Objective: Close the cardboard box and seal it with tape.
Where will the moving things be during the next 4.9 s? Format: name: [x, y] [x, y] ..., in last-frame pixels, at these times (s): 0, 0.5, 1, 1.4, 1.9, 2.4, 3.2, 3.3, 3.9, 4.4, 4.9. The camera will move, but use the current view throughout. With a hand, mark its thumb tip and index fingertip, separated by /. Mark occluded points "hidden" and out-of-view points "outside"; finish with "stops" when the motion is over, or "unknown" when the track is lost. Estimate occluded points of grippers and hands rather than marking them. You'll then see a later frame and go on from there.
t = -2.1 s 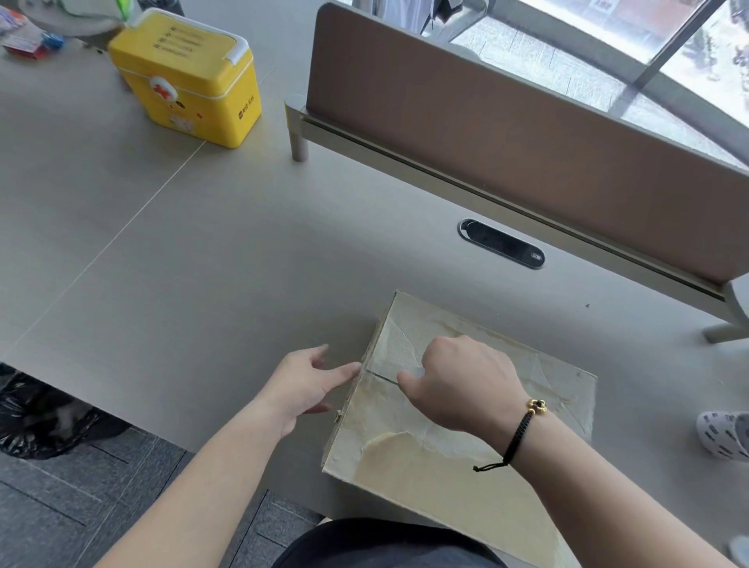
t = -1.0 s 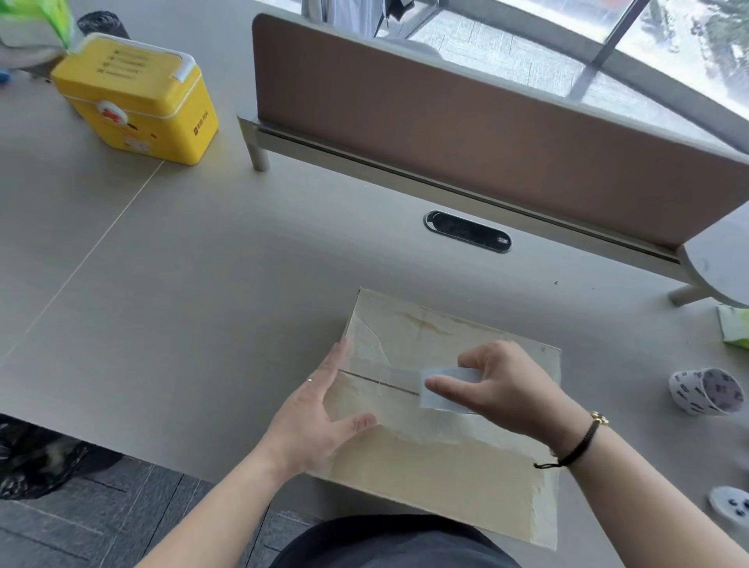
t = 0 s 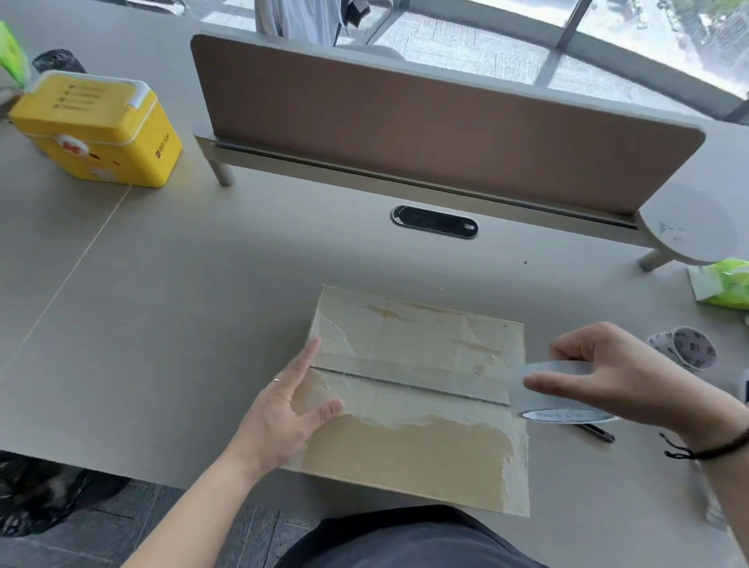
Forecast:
cardboard box: [410, 396] [427, 399] [433, 399] [429, 397] [420, 396] [420, 396] [459, 403] [463, 406] [466, 406] [461, 400] [452, 400]
clear tape roll: [562, 392] [582, 409] [566, 417] [562, 416] [561, 415] [557, 415] [583, 423] [581, 424] [594, 429] [583, 428] [578, 426]
left hand: [342, 404]/[319, 337] [351, 405]/[328, 336] [395, 407]/[362, 326] [396, 409]/[364, 333] [411, 418]/[381, 343] [506, 479]/[495, 400] [542, 392]/[517, 341] [548, 395]/[515, 341] [549, 402]/[517, 340] [544, 397]/[520, 341] [536, 397]/[523, 343]
right hand: [521, 385]/[592, 381] [551, 402]/[624, 403] [543, 404]/[603, 411] [538, 401]/[592, 413] [538, 400]/[591, 409] [535, 400]/[587, 412] [578, 415]/[603, 428] [574, 415]/[609, 426] [584, 413]/[624, 425] [576, 416]/[606, 433] [572, 414]/[597, 433]

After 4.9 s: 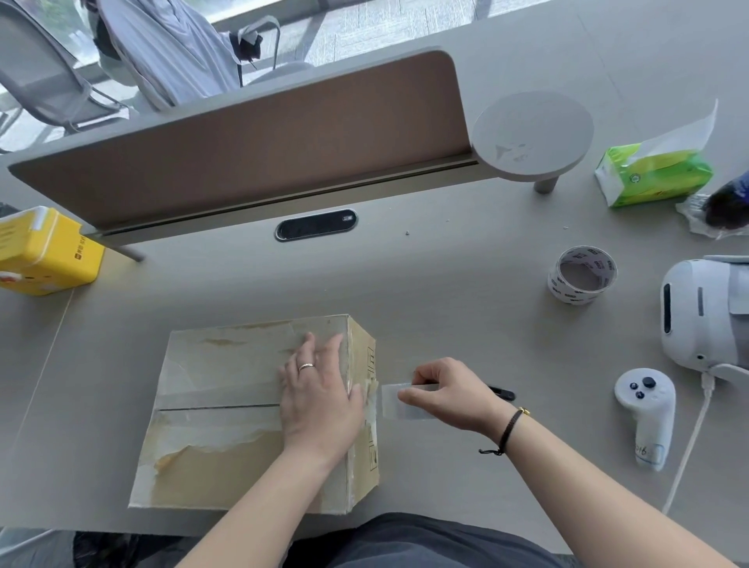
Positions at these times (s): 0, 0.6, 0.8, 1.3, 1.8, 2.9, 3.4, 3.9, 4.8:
cardboard box: [258, 412] [248, 409] [241, 401] [237, 392] [234, 387] [249, 379] stops
clear tape roll: [407, 402] [394, 420] [384, 431] [376, 442] [376, 440] [373, 451] stops
black utility knife: [486, 390] [486, 390] [486, 390] [486, 390] [486, 390] [445, 377] [469, 400] [400, 364] [297, 414]
left hand: [359, 383]/[338, 333] [337, 413]/[336, 335] [321, 415]/[333, 339] [315, 416]/[331, 341] [322, 397]/[329, 352] [342, 436]/[351, 425] [341, 428]/[353, 423] [339, 428]/[351, 426] [334, 424]/[348, 426]
right hand: [402, 391]/[428, 403] [388, 407]/[414, 417] [377, 418]/[403, 429] [364, 427]/[391, 438] [364, 426]/[391, 434] [468, 381]/[462, 370] [473, 398]/[486, 392] [417, 363]/[411, 365] [347, 372]/[352, 390]

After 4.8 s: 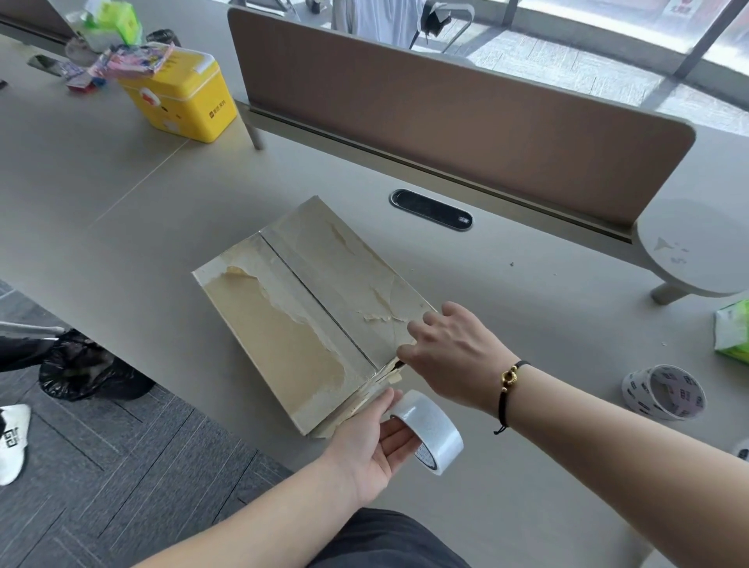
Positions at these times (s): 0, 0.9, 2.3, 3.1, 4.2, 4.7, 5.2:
clear tape roll: [425, 432] [421, 435] [460, 388] [616, 376] [619, 333] [607, 329] [631, 303]
black utility knife: [401, 363] [427, 347] hidden [500, 450] stops
left hand: [401, 390]/[409, 398] [398, 384]/[408, 399] [476, 352]/[488, 353] [686, 315]/[686, 323] [672, 270]/[654, 283] [677, 270]/[670, 294] [654, 297]/[610, 309]
right hand: [440, 353]/[434, 371] [470, 336]/[467, 359] [473, 355]/[466, 340] [669, 324]/[645, 338] [679, 281]/[644, 301] [690, 268]/[637, 294] [653, 294]/[668, 322]

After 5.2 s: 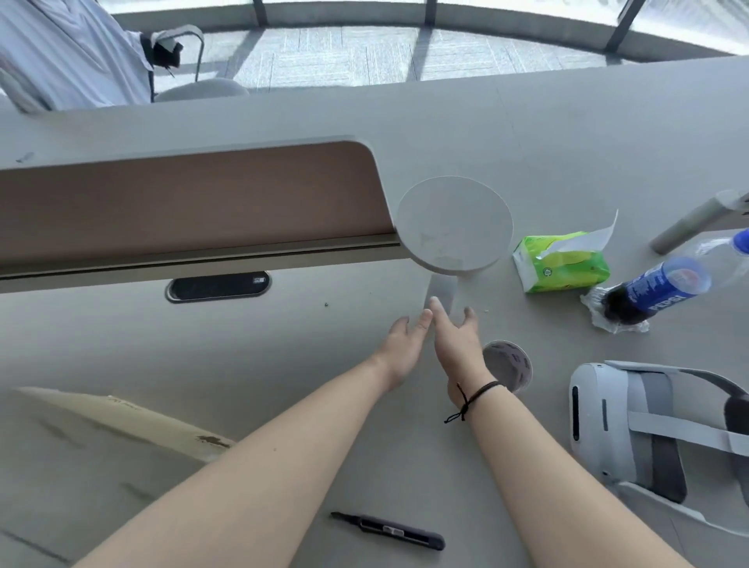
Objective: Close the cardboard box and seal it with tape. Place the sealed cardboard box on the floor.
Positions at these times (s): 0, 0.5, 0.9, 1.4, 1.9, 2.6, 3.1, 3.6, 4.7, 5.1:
cardboard box: [94, 468] [94, 468] [94, 468] [177, 469] [187, 465] [186, 488] [190, 487] [205, 479] outside outside
left hand: [433, 305]/[418, 317] [263, 408]/[281, 416] [114, 512]/[119, 508] outside outside outside outside outside unknown
right hand: [433, 299]/[468, 305] [309, 452]/[329, 432] [165, 559]/[198, 541] outside [164, 565]/outside outside outside outside/[207, 529] outside unknown

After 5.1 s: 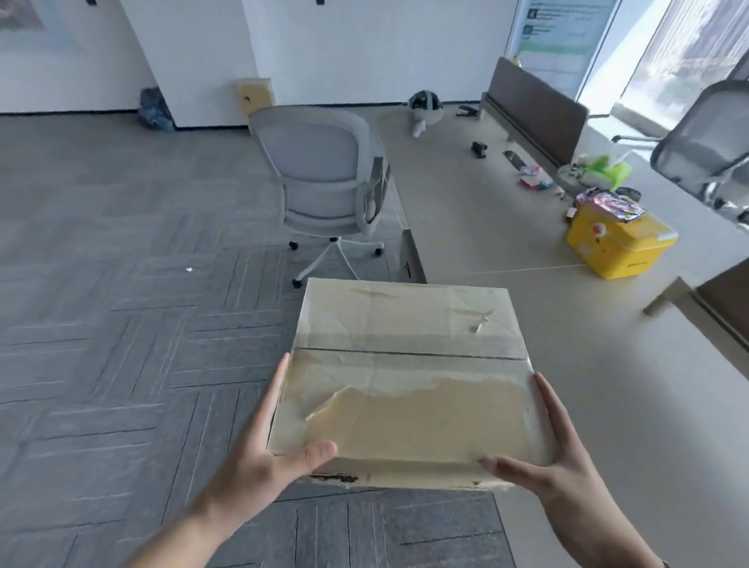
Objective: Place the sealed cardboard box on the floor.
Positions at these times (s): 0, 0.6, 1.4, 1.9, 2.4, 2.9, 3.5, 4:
cardboard box: [410, 381] [139, 316] [90, 164] [50, 107] [100, 82] [132, 59] [163, 30] [199, 20]
left hand: [336, 455]/[292, 351] [50, 377]/[21, 317] [45, 181]/[17, 166] [4, 113]/outside [65, 81]/[63, 72] [106, 56]/[105, 54] [143, 28]/[141, 25] [183, 17]/[178, 17]
right hand: [484, 481]/[525, 373] [217, 365]/[249, 284] [135, 186]/[161, 157] [76, 129]/[115, 109] [120, 99]/[151, 88] [147, 66]/[175, 64] [174, 37]/[195, 35] [210, 26]/[225, 24]

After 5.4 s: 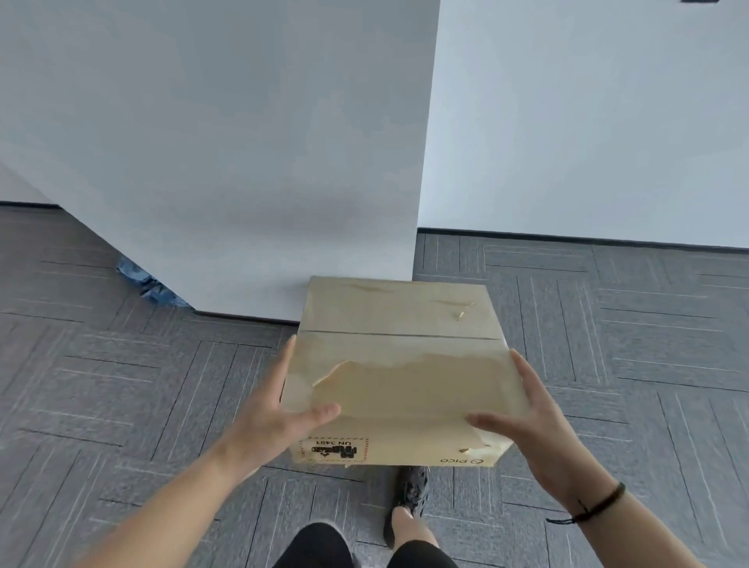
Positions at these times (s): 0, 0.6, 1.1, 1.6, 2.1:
cardboard box: [400, 369] [403, 305] [397, 312] [397, 309] [395, 301]
left hand: [342, 411]/[296, 327] [368, 345]/[342, 301] [360, 340]/[341, 301] [361, 334]/[340, 294] [358, 342]/[340, 302]
right hand: [469, 432]/[498, 348] [443, 345]/[466, 303] [425, 340]/[457, 308] [424, 340]/[458, 309] [420, 344]/[455, 310]

